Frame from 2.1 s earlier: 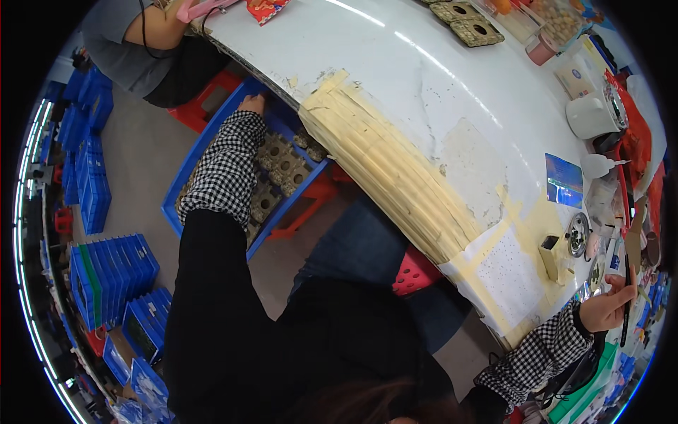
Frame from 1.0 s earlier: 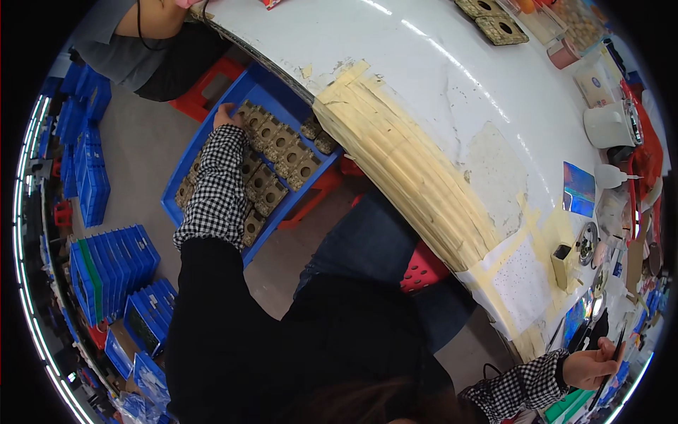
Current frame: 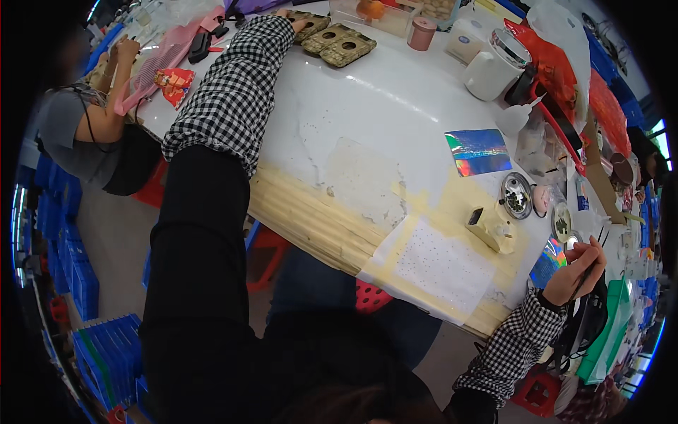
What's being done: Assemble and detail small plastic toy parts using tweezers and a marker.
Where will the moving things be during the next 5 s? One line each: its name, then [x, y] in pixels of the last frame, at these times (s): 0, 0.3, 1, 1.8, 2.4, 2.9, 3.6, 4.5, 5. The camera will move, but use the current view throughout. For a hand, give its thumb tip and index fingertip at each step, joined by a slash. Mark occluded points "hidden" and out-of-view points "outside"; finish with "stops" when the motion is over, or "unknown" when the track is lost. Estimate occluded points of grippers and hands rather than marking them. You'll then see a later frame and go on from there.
black tweezers: [589, 265] [589, 270] [585, 268] [573, 268] [574, 267] [529, 264] [546, 271] [545, 254] [541, 254]
camouflage toy tank hull: [347, 49] [363, 52] [409, 74] [448, 107] [490, 150] [485, 161] [477, 184] [477, 206] [476, 206]
camouflage toy tank hull: [326, 38] [338, 43] [353, 55] [371, 72] stops
camouflage toy tank hull: [309, 25] [314, 36] [342, 64] stops
left hand: [304, 20]/[287, 16] [313, 31]/[290, 14] [423, 99]/[410, 79] [432, 112]/[446, 63] [527, 171]/[508, 134] [474, 130]/[491, 140] [477, 152]/[487, 164] [494, 174]/[485, 173] [489, 170]/[489, 177]
right hand: [595, 250]/[591, 237] [596, 251]/[592, 238] [591, 247]/[588, 236] [577, 239]/[573, 236] [568, 234]/[575, 240] [510, 245]/[524, 232] [532, 242]/[542, 240] [523, 233]/[530, 232] [521, 231]/[528, 230]

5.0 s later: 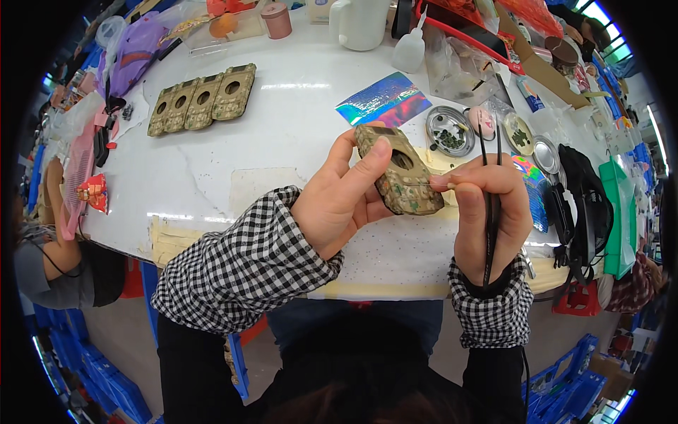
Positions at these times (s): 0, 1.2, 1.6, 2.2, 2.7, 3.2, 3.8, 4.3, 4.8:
black tweezers: [492, 201] [491, 268] [436, 274] [433, 261] [432, 260] [433, 262] [431, 262] [431, 267] [513, 255]
camouflage toy tank hull: [399, 170] [381, 141] [384, 141] [380, 145] [382, 143] [382, 144] [382, 144] [381, 145] [390, 151]
left hand: [377, 131]/[395, 133] [362, 113]/[371, 114] [355, 108]/[383, 117] [353, 113]/[365, 115] [362, 109]/[372, 113] [360, 109]/[374, 111] [361, 105]/[378, 110] [356, 112]/[376, 117] [375, 121]/[379, 119]
right hand: [451, 185]/[460, 179] [484, 296]/[503, 214] [409, 271]/[408, 257] [403, 256]/[399, 248] [402, 256]/[399, 250] [402, 257]/[399, 251] [402, 257]/[398, 251] [400, 263]/[398, 257] [519, 259]/[481, 233]

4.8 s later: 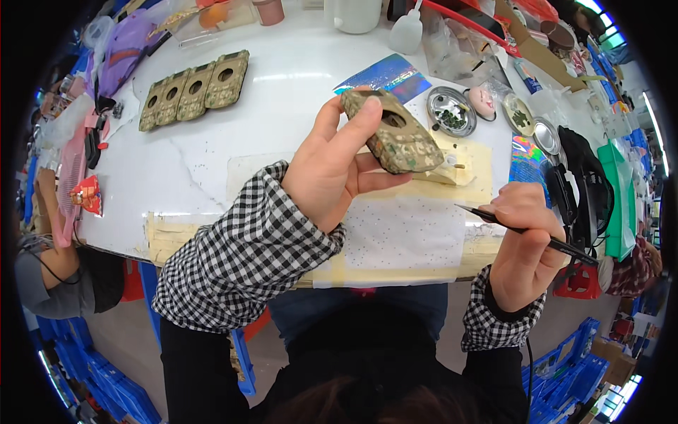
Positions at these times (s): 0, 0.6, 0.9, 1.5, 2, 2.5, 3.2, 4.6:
black tweezers: [527, 231] [504, 187] [500, 186] [497, 190] [497, 190] [533, 188] [486, 195] [505, 188]
camouflage toy tank hull: [393, 130] [398, 142] [396, 143] [396, 143] [396, 144] [394, 139] [390, 131] [412, 159]
left hand: [379, 98]/[379, 99] [393, 142]/[380, 100] [391, 144]/[377, 100] [390, 147]/[376, 102] [392, 146]/[375, 103] [383, 140]/[373, 100] [380, 129]/[373, 97] [397, 138]/[409, 115]
right hand: [534, 235]/[492, 210] [475, 179]/[450, 163] [465, 177]/[445, 163] [459, 180]/[442, 164] [458, 182]/[443, 163] [506, 175]/[503, 144] [462, 172]/[470, 157] [465, 162]/[462, 159]

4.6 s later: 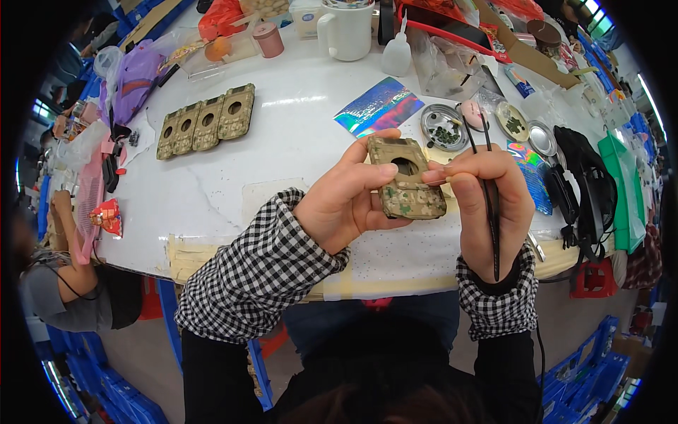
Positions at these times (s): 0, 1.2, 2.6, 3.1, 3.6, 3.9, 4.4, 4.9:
black tweezers: [490, 196] [511, 262] [499, 267] stops
camouflage toy tank hull: [407, 177] [388, 161] hidden hidden hidden hidden hidden [389, 162]
left hand: [389, 160]/[402, 136] [355, 139]/[390, 139] unknown
right hand: [452, 176]/[449, 173] [486, 259]/[486, 245] [477, 264]/[473, 266] [476, 264]/[473, 266] [482, 268]/[479, 268] [477, 270]/[473, 270] stops

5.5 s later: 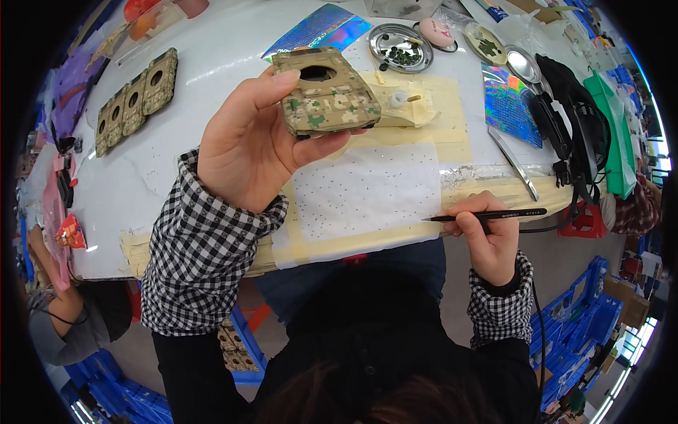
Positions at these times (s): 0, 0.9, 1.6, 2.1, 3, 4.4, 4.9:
black tweezers: [507, 206] [544, 186] [455, 101] [453, 102] hidden [447, 112] [446, 112]

